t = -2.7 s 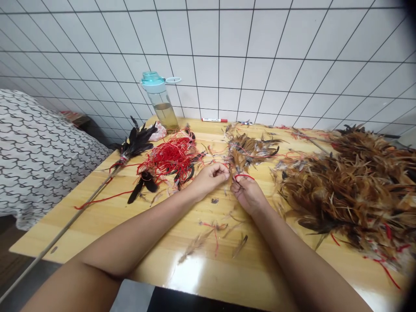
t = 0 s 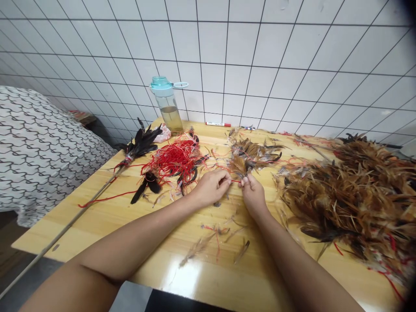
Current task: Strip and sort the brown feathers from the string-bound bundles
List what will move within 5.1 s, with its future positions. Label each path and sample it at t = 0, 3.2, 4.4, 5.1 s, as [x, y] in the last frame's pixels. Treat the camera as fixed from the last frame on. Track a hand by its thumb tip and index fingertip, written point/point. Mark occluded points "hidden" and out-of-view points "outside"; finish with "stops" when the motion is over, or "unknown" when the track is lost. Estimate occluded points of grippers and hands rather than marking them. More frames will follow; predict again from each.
small bunch of brown feathers: [242, 168] [233, 167] [234, 171] [235, 170]

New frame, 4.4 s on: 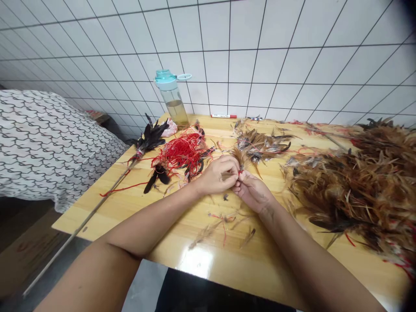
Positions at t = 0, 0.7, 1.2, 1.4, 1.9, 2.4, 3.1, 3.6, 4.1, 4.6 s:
small bunch of brown feathers: [239, 161] [241, 160] [242, 161] [236, 161] [230, 162] [231, 164] [246, 159] [263, 147] stops
short red binding string: [240, 173] [237, 176] [235, 178] [234, 176] [232, 182] [230, 179] [227, 174] hidden hidden hidden
left hand: [239, 176]/[237, 179] [238, 174]/[230, 176] [240, 171]/[233, 169] [241, 174]/[237, 172] [240, 176]/[236, 173] [240, 177]/[236, 175] [232, 169]/[231, 164] [210, 147]/[213, 146] [220, 158]/[220, 160] [221, 161]/[220, 163]
right hand: [236, 174]/[240, 177] [238, 172]/[242, 176] [240, 170]/[243, 177] [237, 171]/[239, 180] [231, 174]/[234, 183] [234, 178]/[234, 184] [246, 168]/[249, 174] [256, 161]/[261, 166] stops

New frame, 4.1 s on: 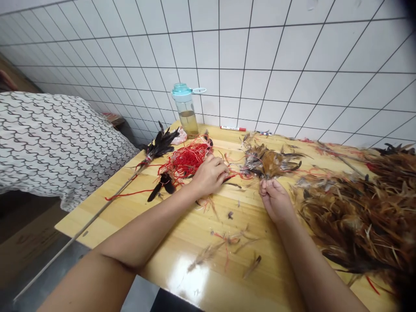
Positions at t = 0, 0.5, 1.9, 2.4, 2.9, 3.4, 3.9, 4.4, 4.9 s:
small bunch of brown feathers: [270, 166] [270, 166] [267, 167] [264, 167] [261, 167] [259, 169] stops
fluffy light brown feather: [203, 256] [203, 256] [209, 254] [227, 233] [245, 231] [244, 227] [251, 238] [243, 243] [241, 237]
left hand: [227, 173]/[227, 175] [228, 175]/[227, 177] [202, 273]/[200, 266] [214, 239]/[216, 243] [235, 236]/[237, 231] [233, 231]/[234, 233] [241, 250]/[239, 253] [227, 255]/[231, 248] [228, 247]/[228, 249]
right hand: [264, 181]/[268, 188] [264, 180]/[267, 186] [262, 178]/[264, 188] [262, 179]/[262, 189] [260, 179]/[258, 189] [259, 181]/[258, 190] stops

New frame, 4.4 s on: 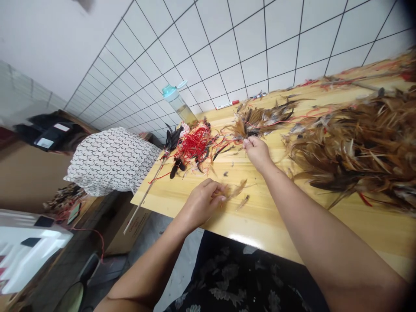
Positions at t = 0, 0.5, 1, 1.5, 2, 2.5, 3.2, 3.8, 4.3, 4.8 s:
small bunch of brown feathers: [239, 129] [239, 129] [238, 130] [237, 133] [235, 135] [236, 134] [233, 135] [232, 137] [234, 136] [235, 134]
fluffy light brown feather: [235, 189] [232, 185] [237, 183] [241, 185] [235, 176] [247, 181] [244, 193] [244, 197] [231, 173] hidden
small dark-tipped brown feather: [243, 202] [243, 202] [243, 202] [243, 202] [243, 202] [243, 202] [243, 201] [246, 200] [236, 179] hidden
left hand: [221, 197]/[224, 193] [220, 192]/[221, 193] [227, 188]/[228, 190] [230, 192]/[231, 194] [226, 182]/[228, 184] [235, 184]/[239, 185] [234, 203]/[233, 207] [237, 209]/[236, 210] [229, 184]/[228, 188] unknown

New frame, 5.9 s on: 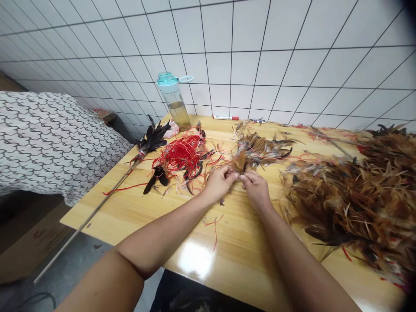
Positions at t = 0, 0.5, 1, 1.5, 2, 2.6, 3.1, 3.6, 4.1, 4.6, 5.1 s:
small bunch of brown feathers: [239, 163] [241, 166] [241, 166] [238, 169] [232, 166] [246, 163] [250, 160] [257, 156] [243, 165] [242, 165] [249, 160]
left hand: [240, 175]/[236, 177] [239, 174]/[239, 181] [244, 178]/[236, 178] [242, 183]/[240, 178] [239, 178]/[237, 174] [241, 173]/[239, 174] [245, 181]/[240, 184] [238, 176]/[231, 178] [237, 181]/[233, 182] [237, 174]/[233, 175] [244, 179]/[240, 174]
right hand: [241, 175]/[243, 185] [243, 176]/[243, 185] [241, 177]/[243, 186] [237, 181]/[239, 190] [234, 181]/[239, 186] [244, 173]/[244, 180] [246, 170]/[248, 177] [251, 168]/[253, 175] [240, 176]/[241, 183] [242, 173]/[245, 181] [246, 170]/[249, 178]

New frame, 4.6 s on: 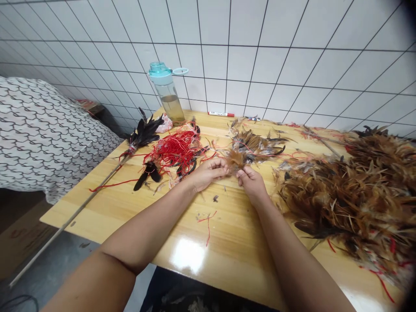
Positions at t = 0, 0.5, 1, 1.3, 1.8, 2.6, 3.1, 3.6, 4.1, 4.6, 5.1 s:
small bunch of brown feathers: [237, 162] [243, 157] [234, 162] [242, 158] [237, 160] [233, 166] [227, 168] [229, 168] [265, 153] [262, 152] [251, 154]
left hand: [231, 170]/[227, 172] [238, 175]/[234, 170] [236, 173]/[232, 171] [235, 169]/[232, 172] [237, 169]/[231, 171] [236, 182]/[235, 176] [236, 181]/[230, 180] [238, 180]/[234, 177] [224, 167]/[227, 165] [222, 167]/[226, 166] [228, 168]/[230, 171]
right hand: [236, 170]/[239, 177] [240, 167]/[243, 175] [234, 172]/[235, 178] [240, 168]/[238, 174] [235, 172]/[240, 181] [230, 180]/[232, 188] [229, 180]/[229, 188] [232, 178]/[233, 186] [257, 162]/[256, 169] [256, 162]/[253, 167] [246, 166]/[242, 171]

